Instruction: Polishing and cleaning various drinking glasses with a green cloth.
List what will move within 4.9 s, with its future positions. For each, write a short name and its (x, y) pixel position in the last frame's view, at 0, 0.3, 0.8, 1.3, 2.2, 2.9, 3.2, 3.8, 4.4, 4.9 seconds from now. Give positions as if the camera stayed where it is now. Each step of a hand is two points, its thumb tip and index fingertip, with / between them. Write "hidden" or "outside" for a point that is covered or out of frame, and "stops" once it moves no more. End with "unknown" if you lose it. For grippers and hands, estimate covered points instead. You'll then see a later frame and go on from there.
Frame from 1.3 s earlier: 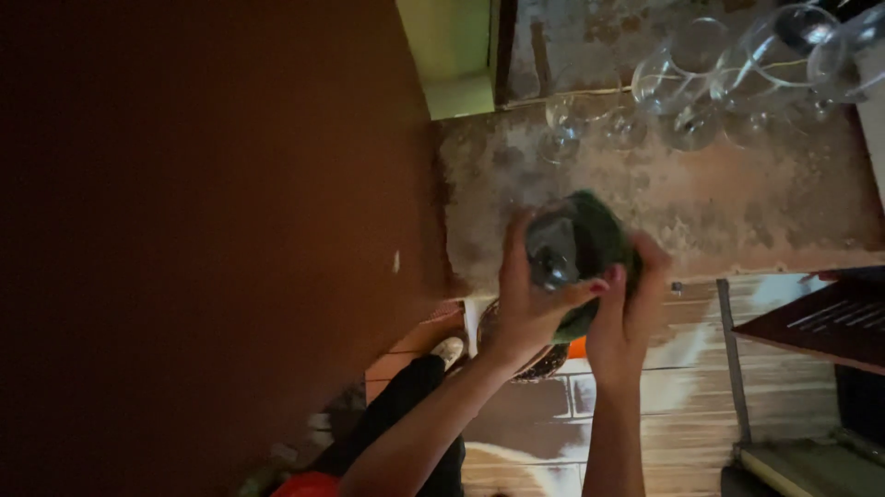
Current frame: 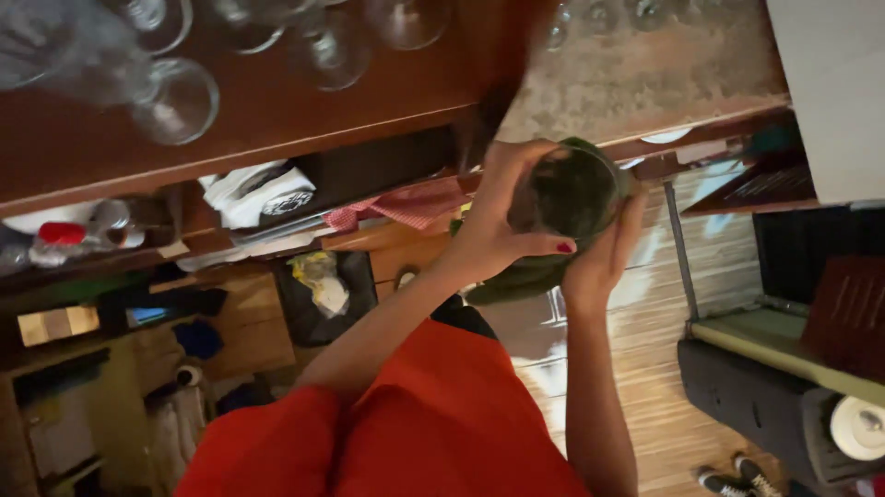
clear stemmed hurricane glass: (564, 197) (527, 193) (477, 205) (403, 205) (219, 213) (160, 197) (148, 175) (113, 188) (230, 158) (153, 196)
green cloth: (546, 248) (535, 240) (479, 251) (417, 247) (255, 224) (235, 262) (257, 265) (259, 264) (309, 234) (208, 252)
left hand: (575, 249)/(550, 150) (511, 221)/(499, 162) (510, 251)/(440, 175) (418, 262)/(366, 171) (205, 273)/(112, 229) (197, 248)/(114, 221) (200, 224)/(116, 203) (181, 203)/(76, 213) (239, 231)/(134, 184) (164, 223)/(44, 166)
right hand: (612, 205)/(608, 184) (588, 182)/(582, 160) (502, 189)/(502, 162) (460, 201)/(459, 177) (278, 226)/(287, 185) (245, 234)/(245, 205) (248, 229)/(208, 209) (264, 257)/(227, 243) (286, 207)/(254, 177) (193, 197)/(163, 167)

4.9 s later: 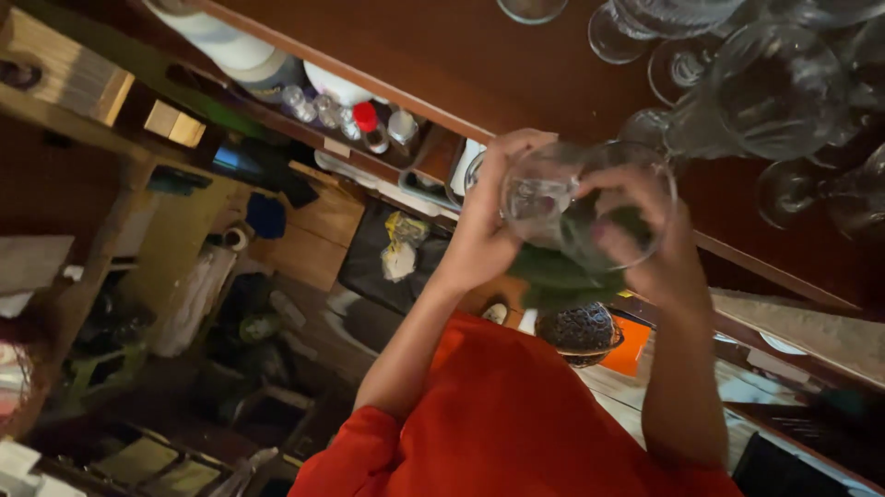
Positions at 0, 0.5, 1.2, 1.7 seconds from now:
clear stemmed hurricane glass: (574, 202) (615, 124) (646, 111) (643, 90)
green cloth: (570, 265) (555, 238) (563, 223) (549, 215)
left hand: (541, 215)/(542, 137) (568, 177)/(581, 86) (576, 161)/(584, 92) (555, 155)/(561, 140)
right hand: (601, 222)/(593, 183) (563, 190)/(577, 166) (572, 174)/(604, 145) (556, 178)/(573, 163)

